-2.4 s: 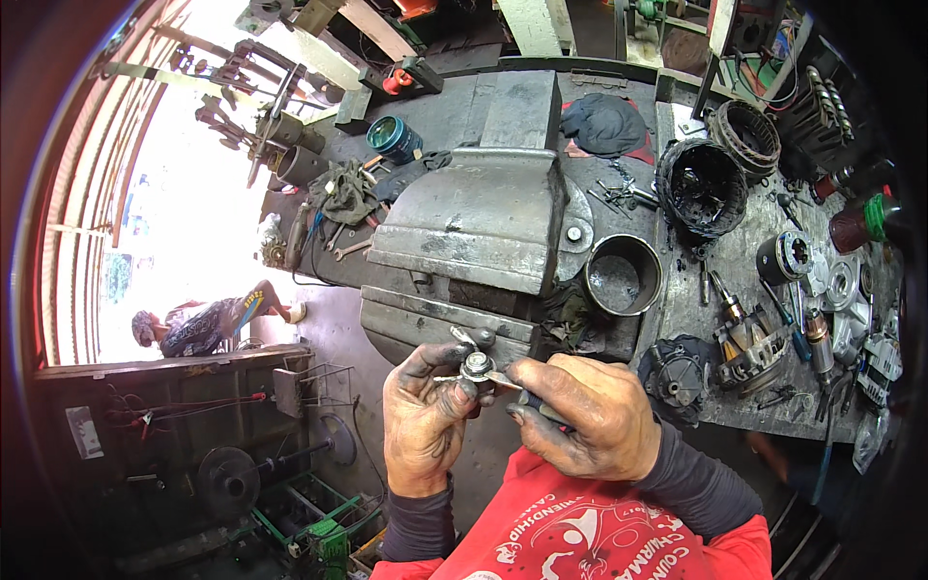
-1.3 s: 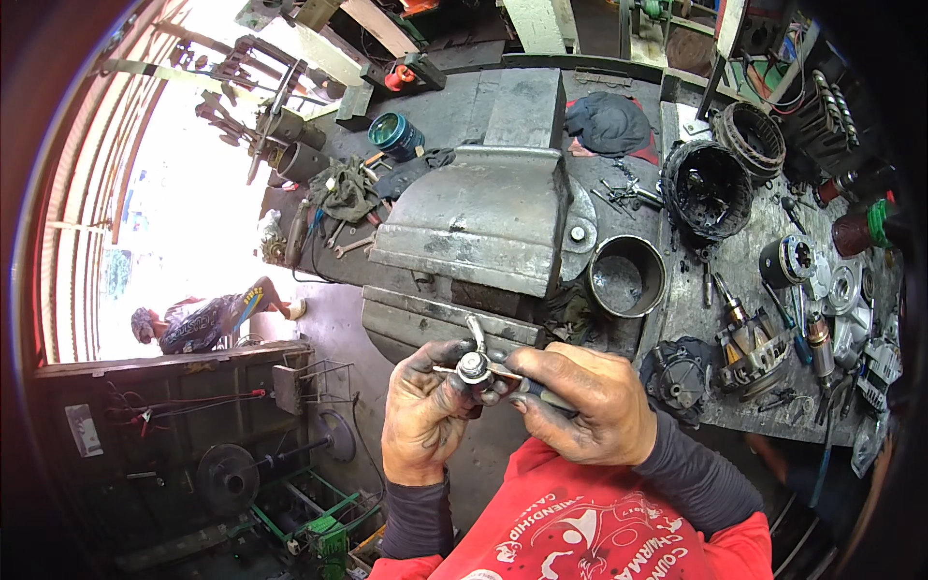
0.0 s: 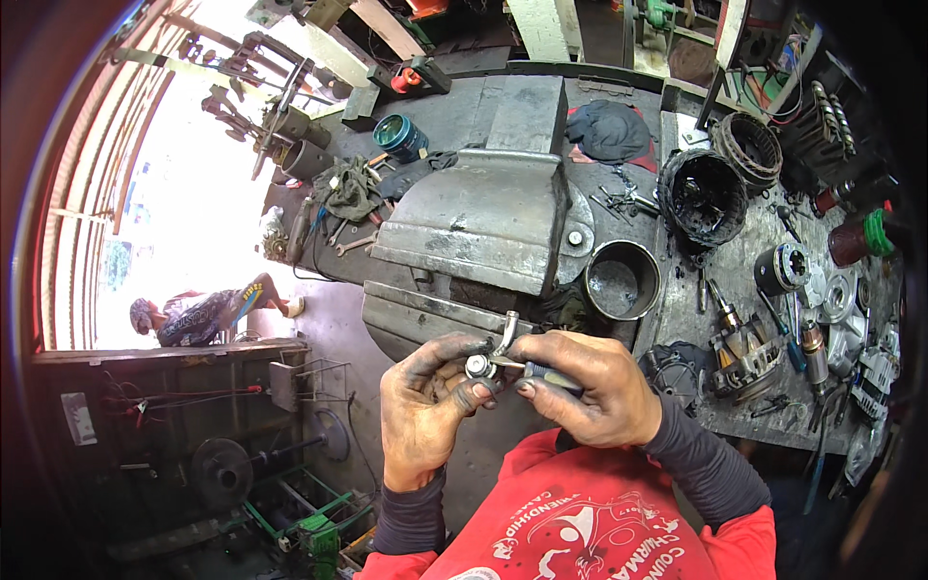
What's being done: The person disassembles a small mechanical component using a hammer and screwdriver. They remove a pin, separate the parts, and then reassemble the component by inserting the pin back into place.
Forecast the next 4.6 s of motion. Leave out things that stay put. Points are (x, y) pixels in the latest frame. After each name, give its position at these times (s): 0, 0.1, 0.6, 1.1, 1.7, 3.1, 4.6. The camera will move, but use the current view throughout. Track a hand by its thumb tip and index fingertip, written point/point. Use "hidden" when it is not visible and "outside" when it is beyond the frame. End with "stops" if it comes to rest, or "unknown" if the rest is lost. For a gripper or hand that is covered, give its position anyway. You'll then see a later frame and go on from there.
dark-handled flat blade tool: (539, 374) (538, 375) (535, 387) (529, 376) (520, 373) (534, 357) (544, 352)
right hand: (524, 400)/(512, 347) (524, 399)/(512, 348) (527, 405)/(517, 359) (545, 399)/(523, 354) (538, 395)/(518, 358) (537, 373)/(515, 340) (540, 369)/(516, 328)

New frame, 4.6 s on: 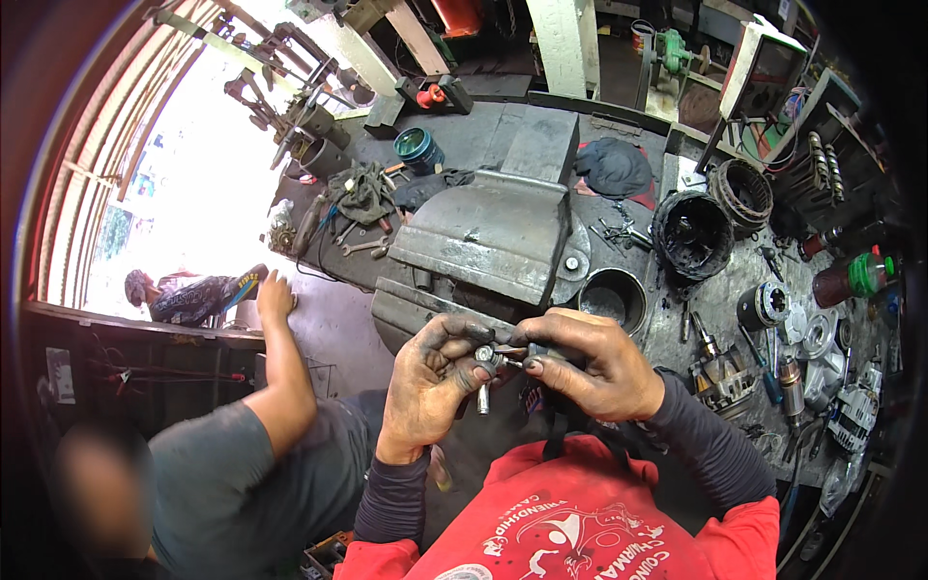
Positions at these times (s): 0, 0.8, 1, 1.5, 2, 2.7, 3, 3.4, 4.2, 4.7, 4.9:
small metal component with stem: (484, 357) (489, 336) (488, 331) (482, 334) (486, 338) (487, 333) (500, 331) (511, 333) (749, 466) (739, 457) (740, 455)
dark-handled flat blade tool: (539, 352) (537, 337) (533, 337) (524, 339) (539, 331) (554, 246) (522, 186) (529, 184) hidden hidden hidden
left hand: (489, 370)/(481, 328) (477, 349)/(492, 297) (476, 342)/(477, 288) (483, 355)/(472, 308) (484, 358)/(474, 308) (482, 349)/(458, 303) (474, 338)/(481, 295) (479, 340)/(494, 296) (754, 445)/(752, 433) (735, 402)/(740, 392) (739, 408)/(756, 387)
right hand: (533, 370)/(516, 331) (535, 359)/(524, 318) (531, 362)/(520, 323) (529, 361)/(514, 324) (529, 347)/(515, 314) (550, 262)/(548, 221) (518, 192)/(518, 173) (577, 255)/(576, 204) (747, 474)/(753, 458) (740, 462)/(741, 451) (741, 459)/(741, 449)

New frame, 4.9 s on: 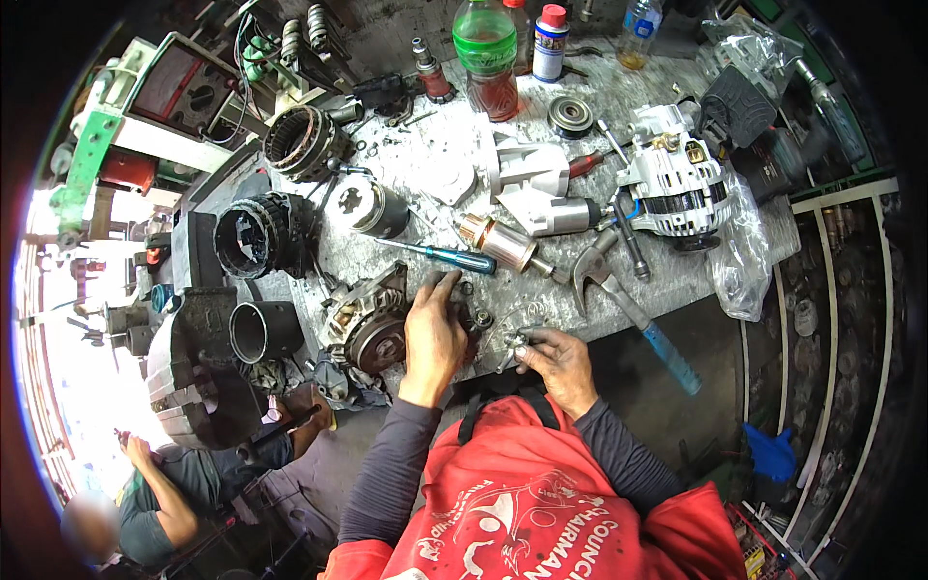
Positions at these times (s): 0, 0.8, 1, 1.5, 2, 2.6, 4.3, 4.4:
small metal component with stem: (518, 347) (501, 354) (502, 353) (506, 354) (511, 355) (534, 361) (444, 367) (443, 367)
small metal ring fitting: hidden hidden hidden hidden (501, 355) (483, 343) (419, 312) (419, 312)
left hand: (452, 310)/(455, 276) (504, 388)/(502, 334) (495, 355)/(500, 340) (503, 369)/(506, 339) (504, 372)/(506, 340) (478, 357)/(479, 328) (441, 391)/(460, 359) (438, 391)/(456, 358)
right hand: (519, 351)/(518, 338) (513, 358)/(513, 343) (509, 363)/(510, 345) (516, 367)/(521, 342) (521, 372)/(524, 343) (537, 375)/(540, 347) (606, 331)/(620, 305) (610, 327)/(624, 301)

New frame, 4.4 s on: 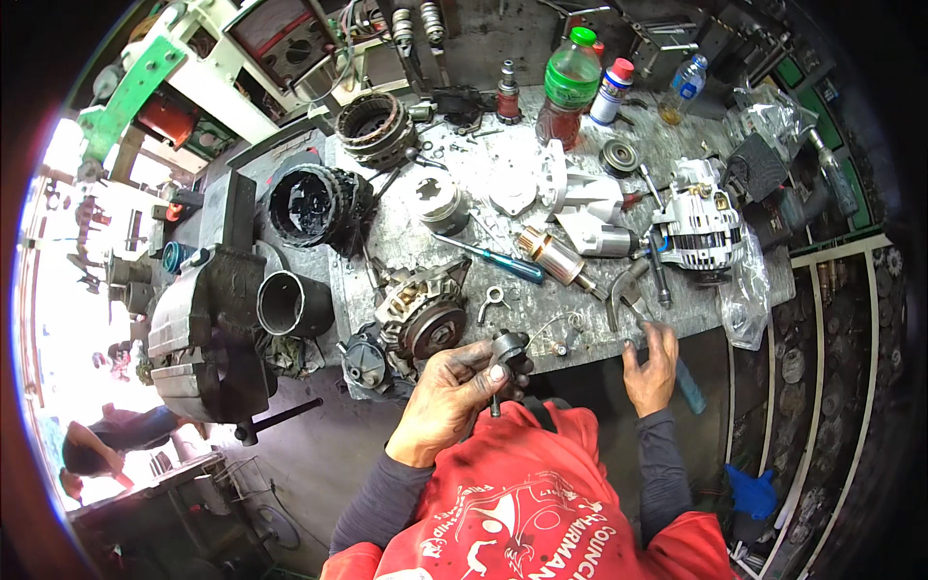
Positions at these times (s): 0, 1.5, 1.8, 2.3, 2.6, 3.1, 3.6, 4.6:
small metal component with stem: (508, 352) (180, 349) (190, 350) (192, 352) (196, 356) (202, 343) (220, 323) (221, 329)
claw hammer with blue grip: (641, 310) (299, 327) (208, 341) (185, 293) (177, 315) (174, 319) (169, 312) (158, 320)
left hand: (506, 372)/(516, 348) (184, 363)/(169, 348) (201, 361)/(184, 355) (210, 354)/(183, 363) (213, 352)/(193, 369) (229, 354)/(233, 335) (234, 341)/(231, 323) (239, 335)/(234, 329)
right hand: (632, 346)/(647, 324) (300, 337)/(316, 306) (215, 358)/(212, 326) (182, 334)/(185, 299) (187, 358)/(187, 332) (191, 349)/(186, 329) (178, 334)/(166, 318) (170, 333)/(150, 325)

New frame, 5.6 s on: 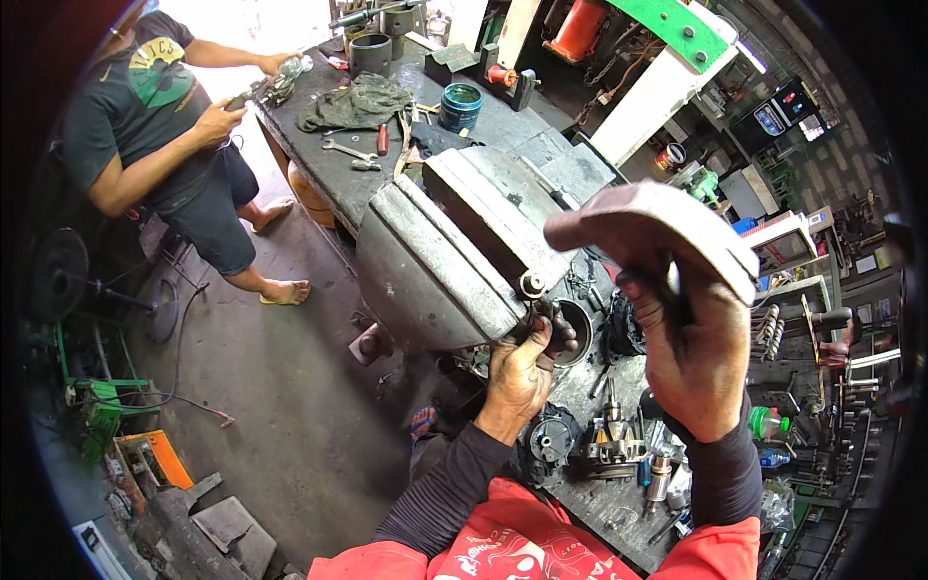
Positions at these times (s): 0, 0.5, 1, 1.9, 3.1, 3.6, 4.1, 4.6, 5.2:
small metal component with stem: (534, 286) (534, 286) (532, 284) (517, 289) (479, 275) (491, 277) (501, 286) (516, 296) (614, 426)
claw hammer with blue grip: (664, 261) (652, 270) (699, 236) (732, 234) (632, 538) (647, 544) stops
steel vise handle bar: hidden hidden hidden hidden hidden (426, 380) (373, 345) (310, 273) (345, 332)
left hand: (541, 322)/(547, 314) (540, 321)/(548, 313) (538, 322)/(546, 312) (536, 319)/(544, 312) (500, 291)/(500, 291) (529, 346)/(507, 300) (390, 371)/(369, 344) (209, 316)/(220, 249) (613, 456)/(625, 412)
right hand: (635, 283)/(637, 237) (620, 293)/(626, 250) (677, 261)/(679, 229) (712, 274)/(714, 263) (621, 542)/(636, 528) (629, 475)/(640, 456) (518, 316)/(514, 306) (538, 329)/(536, 318) (660, 451)/(664, 416)

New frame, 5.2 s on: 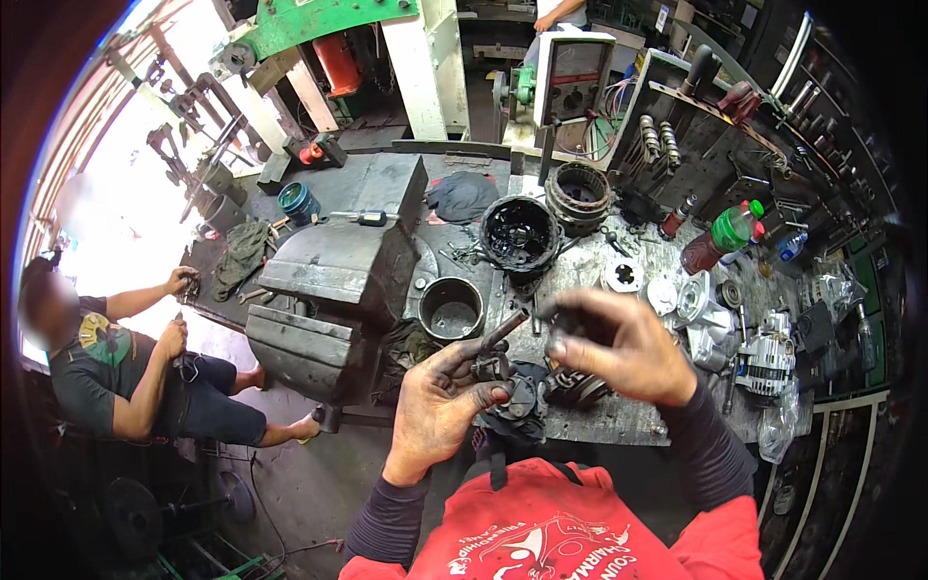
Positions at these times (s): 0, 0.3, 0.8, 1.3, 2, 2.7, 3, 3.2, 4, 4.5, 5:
small metal component with stem: (490, 362) (563, 364) (602, 374) (617, 391) (646, 384) (640, 381) (602, 386) (538, 394) (354, 380) stops
thin metal pin: hidden hidden hidden hidden hidden (651, 418) (616, 415) (584, 412) (347, 369) stops
left hand: (507, 388)/(498, 342) (567, 389)/(549, 352) (616, 394)/(599, 354) (634, 399)/(622, 362) (654, 397)/(644, 362) (651, 398)/(630, 364) (616, 409)/(594, 375) (546, 420)/(532, 379) (363, 399)/(339, 363) stops
right hand: (541, 357)/(534, 320) (587, 377)/(576, 350) (626, 376)/(612, 365) (633, 395)/(612, 378) (714, 376)/(703, 360) (658, 415)/(657, 402) (680, 394)/(679, 382) (652, 373)/(642, 360) (373, 385)/(354, 356) (375, 381)/(360, 353) (373, 382)/(358, 348)

